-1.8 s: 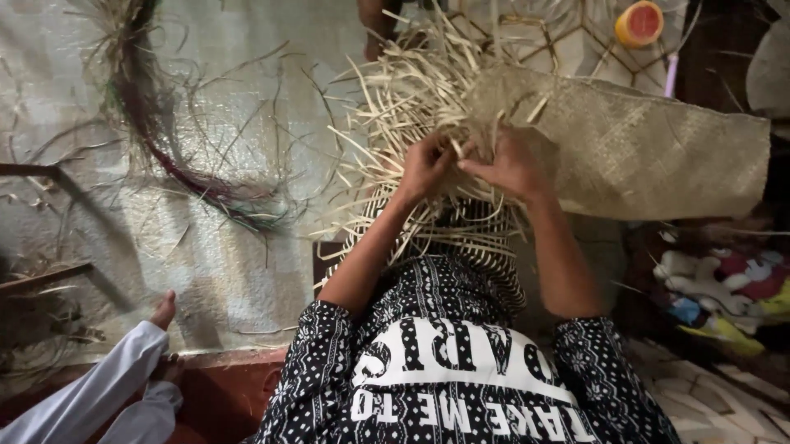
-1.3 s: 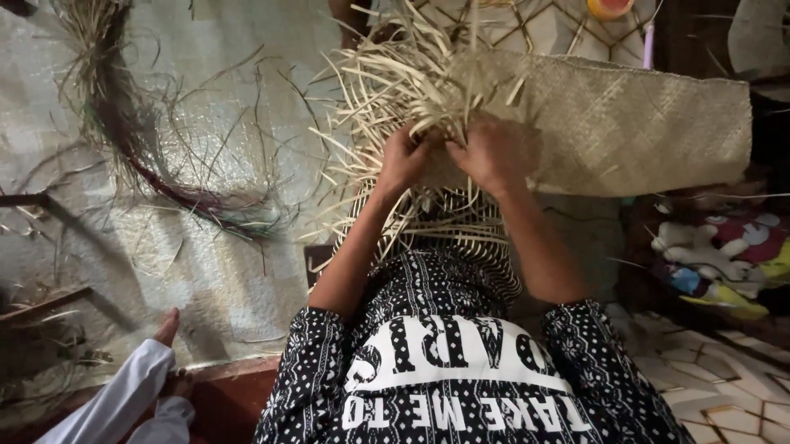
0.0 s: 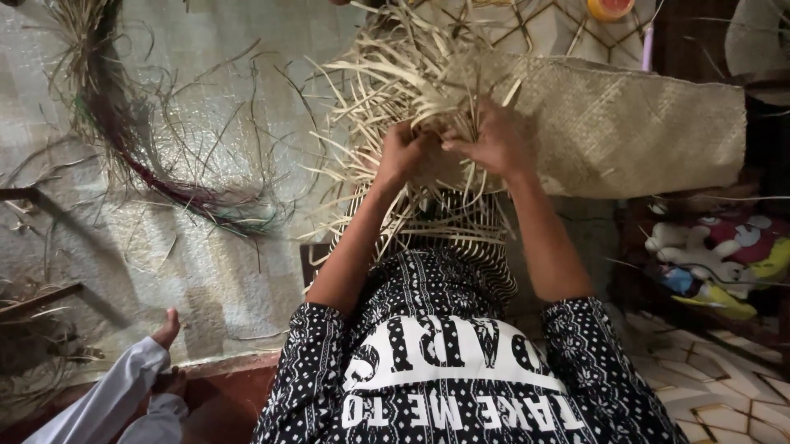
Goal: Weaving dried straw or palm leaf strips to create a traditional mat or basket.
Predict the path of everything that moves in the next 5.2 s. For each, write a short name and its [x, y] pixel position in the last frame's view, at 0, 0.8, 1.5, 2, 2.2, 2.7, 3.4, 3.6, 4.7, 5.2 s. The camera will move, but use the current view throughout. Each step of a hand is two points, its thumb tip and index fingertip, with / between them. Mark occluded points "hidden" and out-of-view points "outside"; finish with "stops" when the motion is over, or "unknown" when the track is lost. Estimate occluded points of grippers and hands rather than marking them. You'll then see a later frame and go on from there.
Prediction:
left hand: [434, 141]/[435, 147] [456, 136]/[449, 146] [444, 126]/[446, 127] [446, 134]/[449, 137] [451, 139]/[447, 127] [445, 143]/[445, 137] [441, 124]/[437, 137] [444, 133]/[441, 131] [439, 127]/[441, 138] [441, 132]/[449, 136]
right hand: [438, 147]/[477, 98] [453, 127]/[495, 161] [448, 123]/[455, 121] [461, 132]/[484, 137] [457, 130]/[474, 135] [458, 126]/[479, 144] [441, 116]/[443, 115] [456, 117]/[455, 115] [449, 110]/[450, 109] [450, 109]/[453, 104]

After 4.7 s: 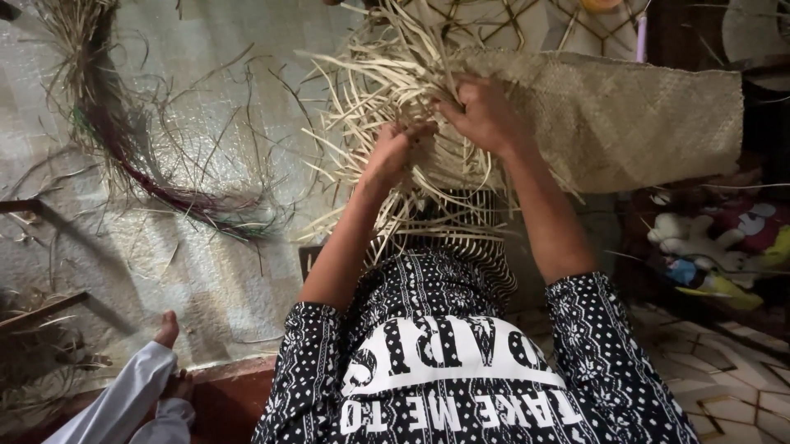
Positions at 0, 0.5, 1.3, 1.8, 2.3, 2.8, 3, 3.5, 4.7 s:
right hand: [439, 108]/[440, 107] [440, 106]/[443, 101] [445, 114]/[448, 108] [448, 112]/[444, 109] [451, 115]/[467, 114] [441, 112]/[457, 109] [442, 124]/[472, 125] [443, 112]/[478, 135] [443, 127]/[470, 119]

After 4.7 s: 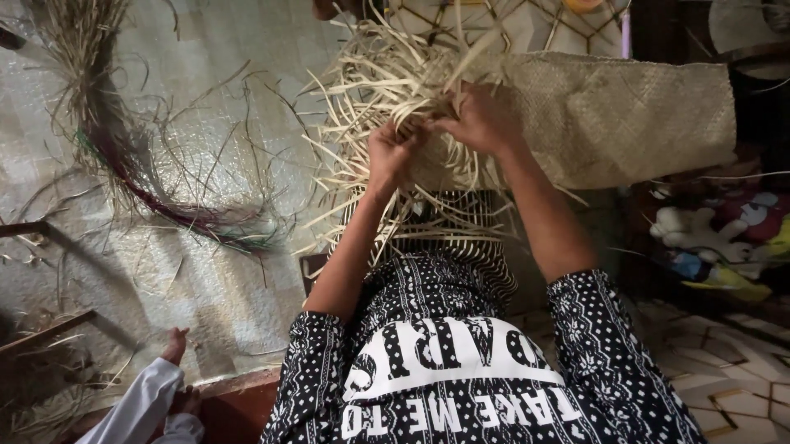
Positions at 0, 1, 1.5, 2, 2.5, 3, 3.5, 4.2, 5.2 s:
partly woven straw mat with loose strips: [544, 120] [545, 121] [545, 121] [548, 120] [546, 117] [545, 118] [549, 120] [563, 122] [552, 123]
left hand: [429, 130]/[423, 131] [420, 132]/[422, 108] [379, 97]/[387, 70] [227, 71]/[226, 52] [404, 141]/[389, 162] [421, 121]/[412, 140] [430, 140]/[425, 125] [436, 118]/[433, 123] [428, 117]/[430, 102]
right hand: [434, 130]/[460, 121] [434, 209]/[422, 184] [449, 173]/[450, 159] [454, 173]/[447, 143] [440, 170]/[441, 142] [507, 195]/[521, 199] [498, 78]/[525, 34] [513, 55]/[532, 46] [440, 108]/[438, 108]

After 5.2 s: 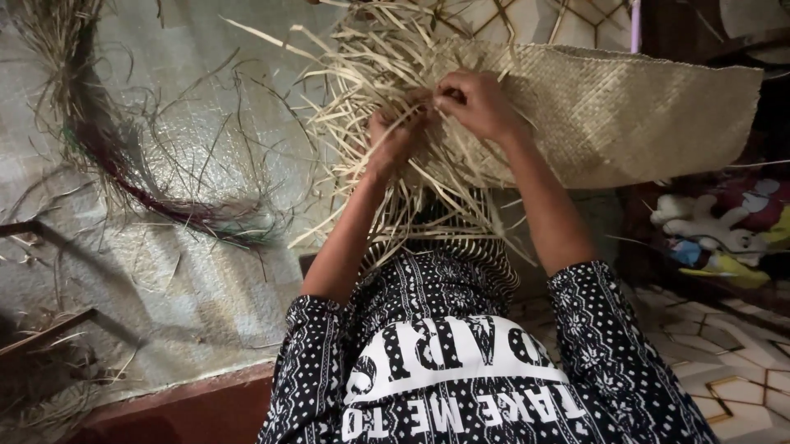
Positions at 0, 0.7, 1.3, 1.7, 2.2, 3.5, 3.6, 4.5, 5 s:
left hand: [427, 111]/[429, 95] [425, 111]/[426, 115] [429, 113]/[424, 116] [429, 118]/[428, 122] [427, 127]/[426, 130] [416, 136]/[412, 123] [416, 136]/[411, 123] [406, 128]/[402, 127] [413, 129]/[410, 118]
right hand: [439, 102]/[438, 102] [448, 123]/[449, 117] [447, 132]/[446, 129] [451, 99]/[453, 97] [436, 128]/[435, 114] [433, 148]/[425, 139] [437, 139]/[427, 128] [441, 114]/[435, 102] [430, 113]/[422, 109]

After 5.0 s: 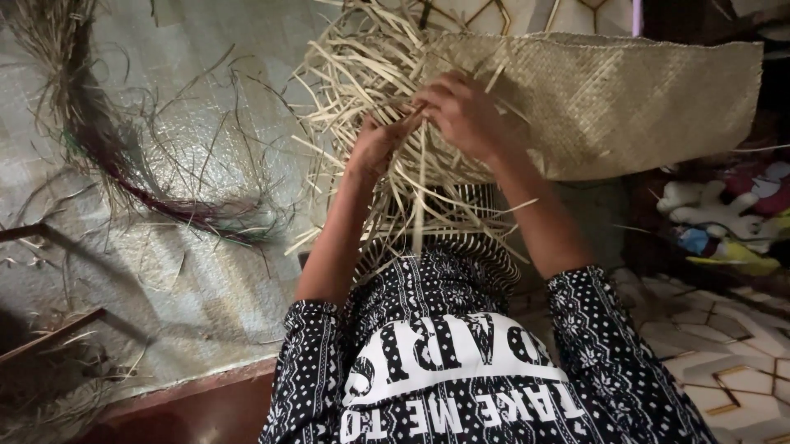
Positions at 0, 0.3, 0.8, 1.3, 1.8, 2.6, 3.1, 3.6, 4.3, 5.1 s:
left hand: [409, 121]/[406, 110] [413, 119]/[412, 107] [414, 118]/[415, 116] [419, 114]/[415, 105] [415, 121]/[415, 113] [415, 111]/[407, 114] [382, 85]/[397, 121] [379, 150]/[384, 148] [389, 144]/[390, 144] [389, 155]/[393, 154]
right hand: [425, 105]/[417, 101] [435, 110]/[416, 111] [425, 100]/[421, 102] [438, 103]/[430, 105] [428, 113]/[429, 116] [413, 111]/[419, 104] [375, 58]/[380, 71] [440, 102]/[436, 107] [434, 137]/[423, 133] [395, 121]/[418, 133]

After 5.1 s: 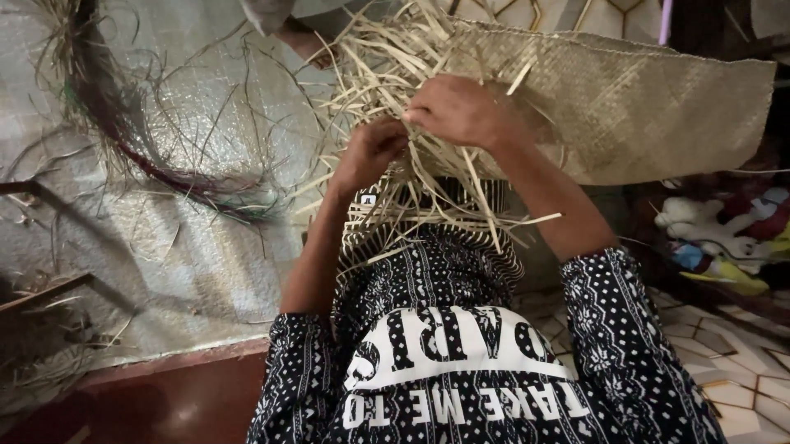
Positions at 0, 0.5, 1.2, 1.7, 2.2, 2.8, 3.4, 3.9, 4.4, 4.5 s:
left hand: [404, 146]/[408, 146] [404, 145]/[409, 140] [414, 133]/[414, 134] [422, 133]/[425, 124] [412, 132]/[419, 117] [429, 120]/[416, 134] [425, 125]/[429, 130] [427, 130]/[432, 126] [429, 121]/[427, 126] [437, 124]/[429, 134]
right hand: [414, 112]/[436, 126] [421, 152]/[426, 146] [428, 143]/[444, 142] [425, 119]/[420, 118] [425, 108]/[425, 111] [417, 132]/[425, 125] [403, 117]/[401, 115] [424, 121]/[436, 112] [423, 146]/[438, 136] [421, 126]/[434, 116]

